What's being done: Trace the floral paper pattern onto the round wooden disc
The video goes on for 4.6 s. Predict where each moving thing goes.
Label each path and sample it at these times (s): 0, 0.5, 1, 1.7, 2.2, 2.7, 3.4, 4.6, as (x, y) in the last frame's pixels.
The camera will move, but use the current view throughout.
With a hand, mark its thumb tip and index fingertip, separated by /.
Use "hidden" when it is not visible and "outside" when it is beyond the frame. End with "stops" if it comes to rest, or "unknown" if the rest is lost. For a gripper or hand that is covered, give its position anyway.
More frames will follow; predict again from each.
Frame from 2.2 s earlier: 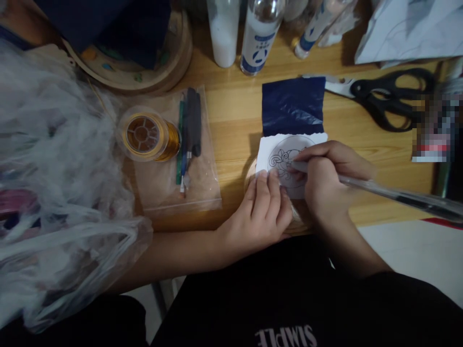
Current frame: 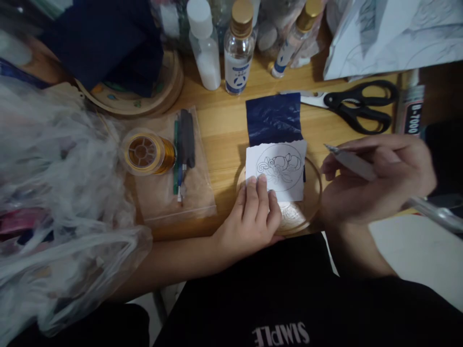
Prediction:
clear ballpoint pen with gray grip: (391, 187) (340, 190) (340, 188) (340, 187) (341, 188) stops
right hand: (360, 156)/(344, 153) (286, 168)/(275, 171) (287, 168)/(275, 171) (288, 169)/(275, 173) (288, 170)/(276, 173) (290, 170)/(276, 173) stops

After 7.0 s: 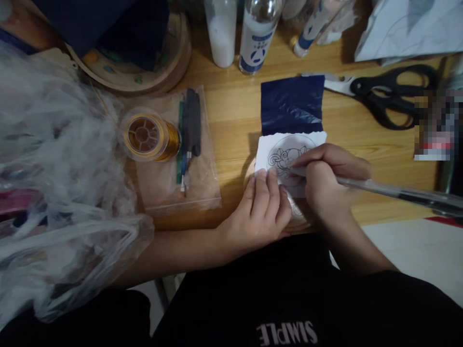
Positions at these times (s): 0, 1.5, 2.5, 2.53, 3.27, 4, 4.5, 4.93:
clear ballpoint pen with gray grip: (367, 186) (372, 185) (375, 183) (375, 183) (371, 186) (372, 183) (375, 182) (376, 180)

